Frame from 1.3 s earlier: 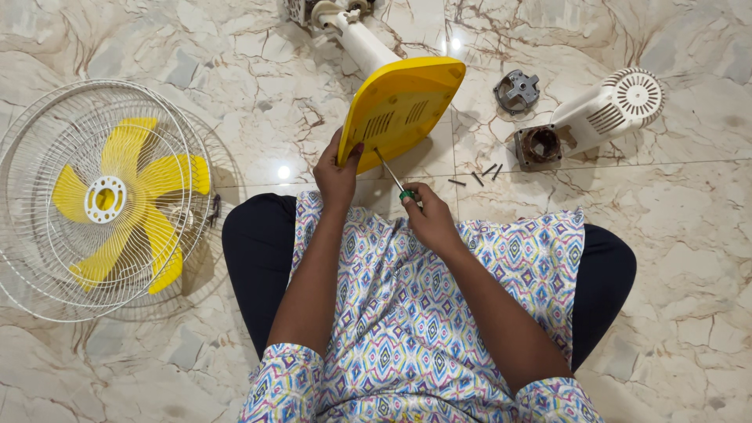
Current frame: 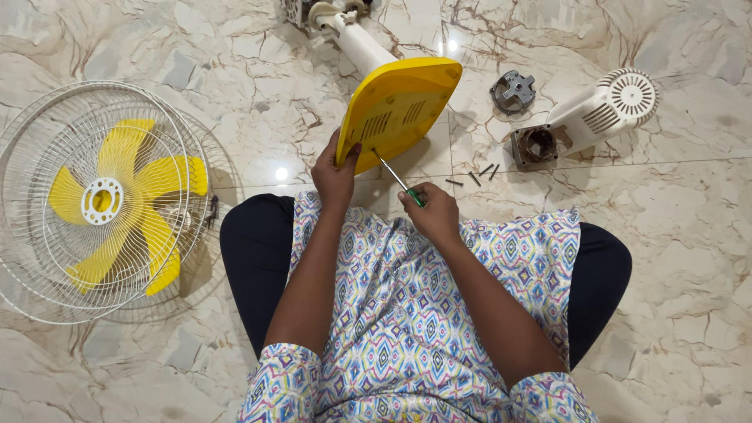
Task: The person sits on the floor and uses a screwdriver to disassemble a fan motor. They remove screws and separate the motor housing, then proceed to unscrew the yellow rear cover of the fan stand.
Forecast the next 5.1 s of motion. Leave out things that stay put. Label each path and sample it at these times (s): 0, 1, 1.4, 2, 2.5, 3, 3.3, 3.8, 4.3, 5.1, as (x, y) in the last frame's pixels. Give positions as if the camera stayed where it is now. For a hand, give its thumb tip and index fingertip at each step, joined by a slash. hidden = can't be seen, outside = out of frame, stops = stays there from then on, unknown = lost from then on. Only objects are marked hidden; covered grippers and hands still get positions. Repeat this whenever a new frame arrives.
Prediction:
right hand: (401, 194)/(411, 195) (402, 201)/(409, 191) (416, 193)/(413, 183) (401, 201)/(411, 185) (411, 196)/(416, 180) (399, 193)/(414, 171) (405, 203)/(410, 180) (409, 199)/(410, 183) (410, 199)/(411, 182) (413, 192)/(411, 181)

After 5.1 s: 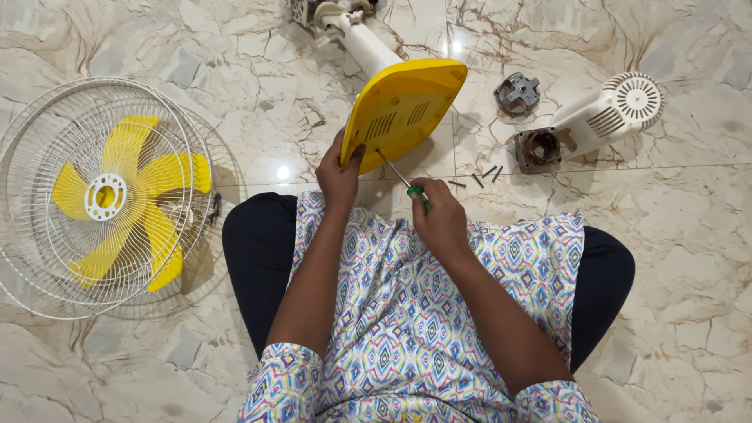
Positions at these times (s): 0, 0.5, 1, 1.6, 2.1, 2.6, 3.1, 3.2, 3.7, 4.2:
right hand: (416, 193)/(414, 182) (411, 194)/(409, 196) (400, 200)/(408, 198) (409, 200)/(410, 191) (407, 203)/(420, 186) (399, 200)/(414, 192) (408, 203)/(408, 188) (401, 208)/(408, 190) (415, 196)/(416, 189) (404, 195)/(402, 189)

